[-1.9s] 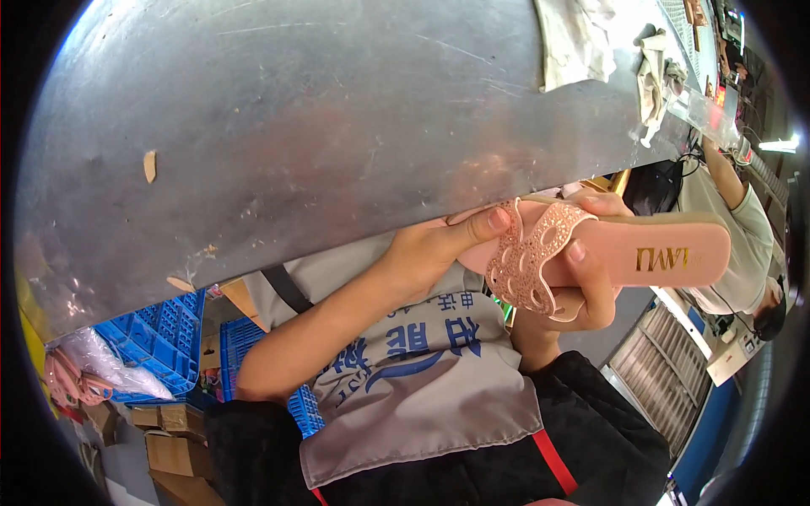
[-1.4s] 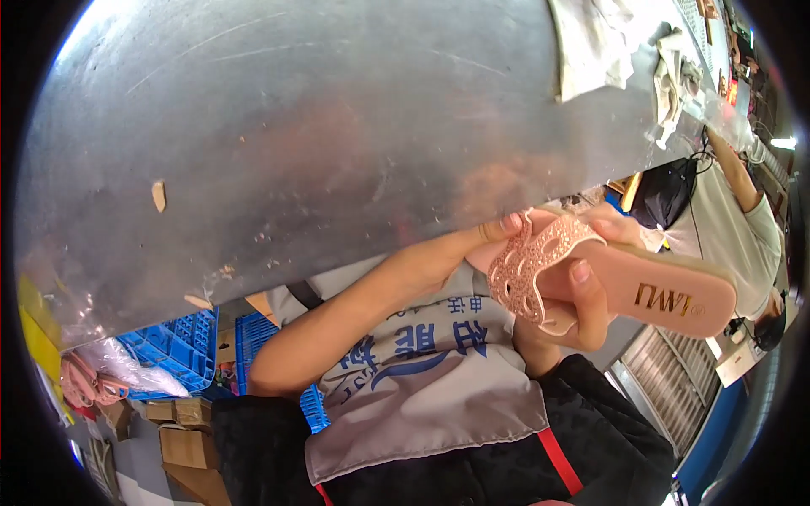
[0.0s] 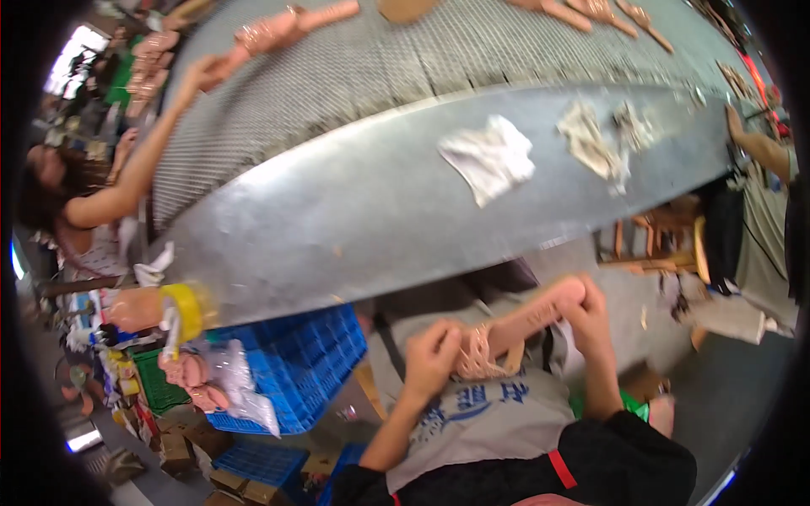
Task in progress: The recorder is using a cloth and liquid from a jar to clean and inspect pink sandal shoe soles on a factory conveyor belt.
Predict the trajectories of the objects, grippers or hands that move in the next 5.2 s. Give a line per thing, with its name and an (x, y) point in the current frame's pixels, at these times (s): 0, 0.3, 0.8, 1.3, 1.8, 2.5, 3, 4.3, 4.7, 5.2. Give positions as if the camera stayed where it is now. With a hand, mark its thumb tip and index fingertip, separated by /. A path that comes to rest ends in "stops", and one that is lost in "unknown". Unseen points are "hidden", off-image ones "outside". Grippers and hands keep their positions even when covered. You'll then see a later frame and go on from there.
pink rhinestone slide sandal: (513, 329) (480, 298) (429, 292) (255, 40) stops
pink rhinestone slide sandal: (408, 8) (408, 8) (408, 8) (408, 8) (408, 8) (408, 8) outside hidden hidden hidden
left hand: (456, 331)/(458, 330) (415, 327)/(428, 319) (364, 352)/(388, 332) (408, 360)/(423, 342) (483, 371)/(504, 362) (346, 30)/(333, 29) outside unknown
right hand: (558, 304)/(555, 286) (530, 273)/(517, 251) (458, 276)/(436, 262) (369, 180)/(355, 155) (371, 318)/(364, 311) (396, 348)/(392, 345) (434, 338)/(423, 338) outside outside outside

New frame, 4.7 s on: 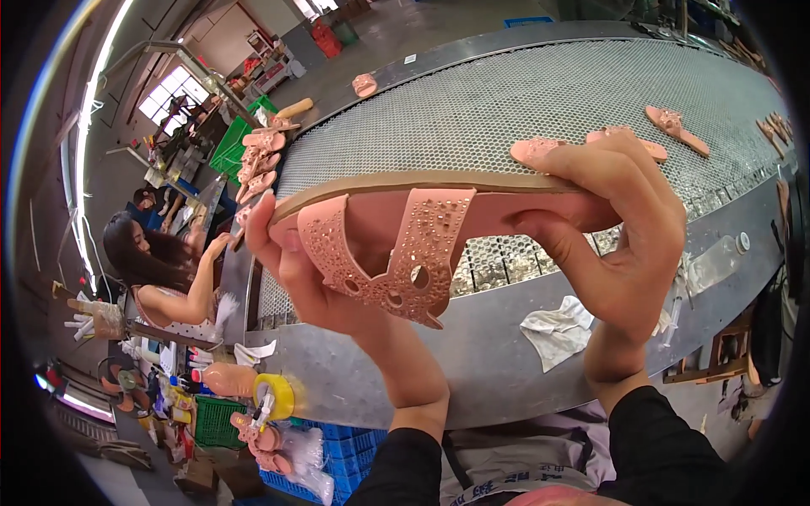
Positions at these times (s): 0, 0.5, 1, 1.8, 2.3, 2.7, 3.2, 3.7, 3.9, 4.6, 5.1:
pink rhinestone slide sandal: (437, 221) (493, 171) (592, 108) (390, 144) (385, 187) stops
pink rhinestone slide sandal: (542, 153) (542, 153) (542, 153) (542, 153) (542, 153) (468, 185) (441, 194) (442, 204) (441, 207) (425, 215) (429, 217)
left hand: (285, 239)/(265, 193) (346, 277)/(382, 129) (570, 268)/(522, 140) (391, 158)/(385, 157) (427, 210)/(411, 204) (452, 190)/(450, 188) (426, 175)/(440, 174) (392, 180)/(413, 166) (409, 174)/(404, 165) (422, 176)/(399, 160) (426, 179)/(416, 162)
right hand: (528, 225)/(550, 161) (548, 234)/(544, 173) (580, 186)/(574, 107) (591, 122)/(589, 112) (514, 170)/(523, 153) (499, 168)/(504, 154) (485, 183)/(475, 177) (479, 204)/(481, 187) (475, 209)/(480, 202) (483, 206)/(482, 199) (489, 208)/(490, 201)

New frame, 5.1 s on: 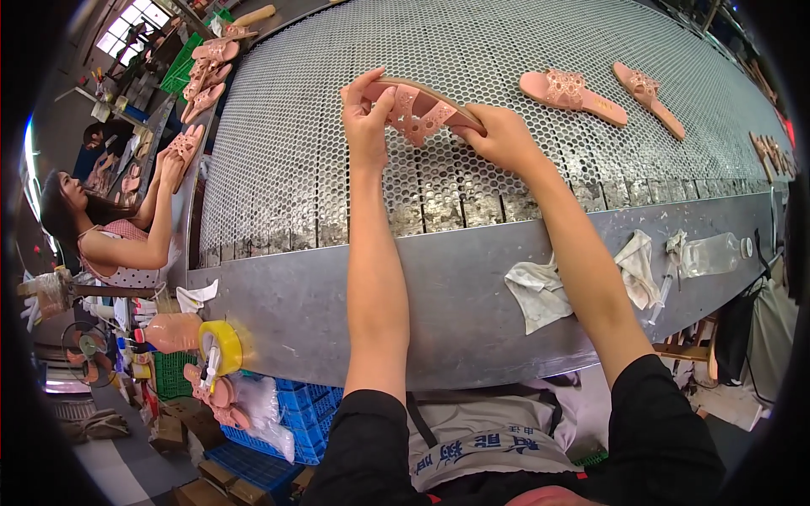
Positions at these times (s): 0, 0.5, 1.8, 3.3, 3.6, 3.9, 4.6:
pink rhinestone slide sandal: (421, 111) (425, 121) (454, 125) (412, 80) (422, 84) (433, 78) (400, 88)
pink rhinestone slide sandal: (572, 95) (572, 95) (572, 95) (564, 96) (560, 100) (559, 99) (543, 69)
left hand: (391, 91)/(381, 70) (398, 104)/(394, 91) (378, 71)/(392, 61) (367, 100)/(359, 81) (403, 103)/(386, 88) (431, 108)/(405, 79) (473, 89)/(466, 74)
right hand: (463, 133)/(465, 125) (469, 134)/(470, 129) (465, 141)/(463, 129) (547, 92)/(565, 76) (539, 98)/(552, 93) (536, 98)/(545, 90) (525, 103)/(516, 83)

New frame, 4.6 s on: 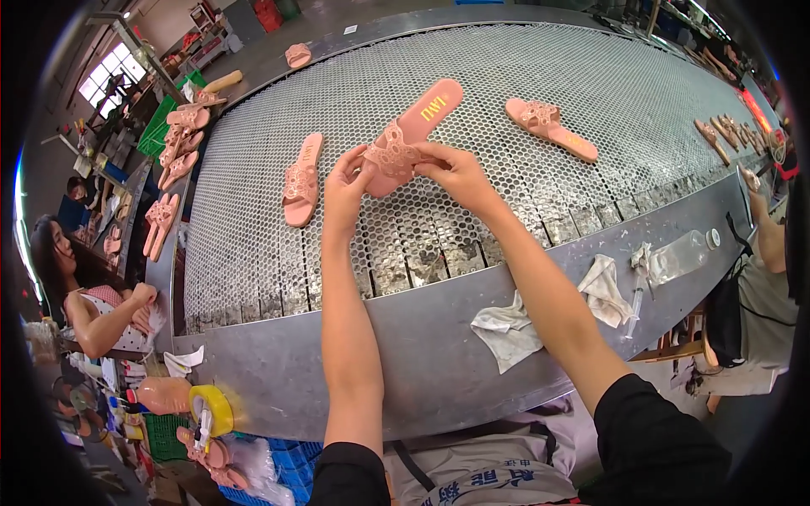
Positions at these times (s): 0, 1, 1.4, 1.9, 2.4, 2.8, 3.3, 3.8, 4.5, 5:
pink rhinestone slide sandal: (409, 137) (398, 158) (394, 154) (397, 159) (397, 162) (403, 157) (414, 160) (421, 172) (431, 174) (432, 169)
left hand: (370, 163)/(367, 148) (349, 143)/(332, 137) (373, 139)/(337, 128) (373, 142)/(344, 133) (345, 144)/(340, 135) (364, 139)/(349, 127) (384, 138)/(354, 130) (393, 138)/(359, 128) (405, 135)/(371, 124) (390, 135)/(371, 134)
right hand: (420, 167)/(411, 148) (420, 177)/(423, 163) (421, 178)/(410, 149) (422, 185)/(406, 155) (416, 190)/(395, 154) (423, 191)/(406, 157) (435, 188)/(414, 157) (438, 217)/(418, 164) (456, 212)/(433, 163) (456, 202)/(440, 175)

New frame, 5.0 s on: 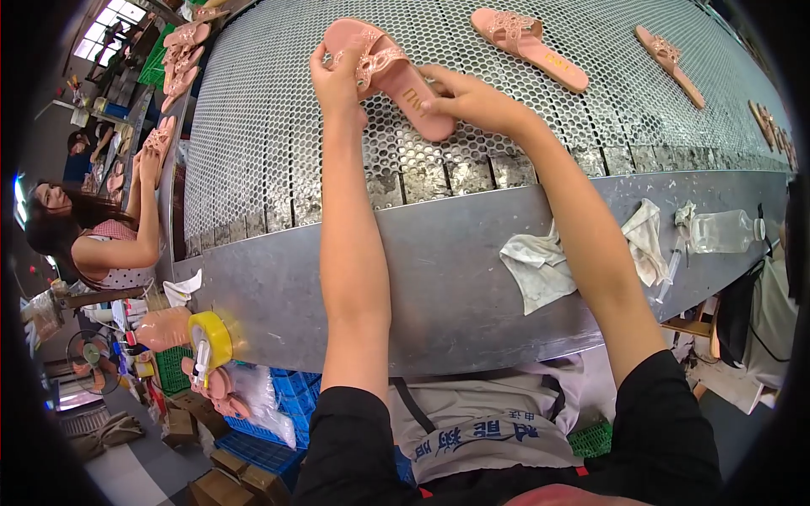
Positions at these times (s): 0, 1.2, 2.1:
pink rhinestone slide sandal: (390, 76) (371, 32) (349, 19)
pink rhinestone slide sandal: (529, 48) (532, 46) (430, 35)
left hand: (348, 41)/(334, 43) (318, 63)/(322, 57) (424, 20)/(413, 19)
right hand: (422, 115)/(410, 84) (508, 33)/(506, 28) (488, 76)/(468, 58)

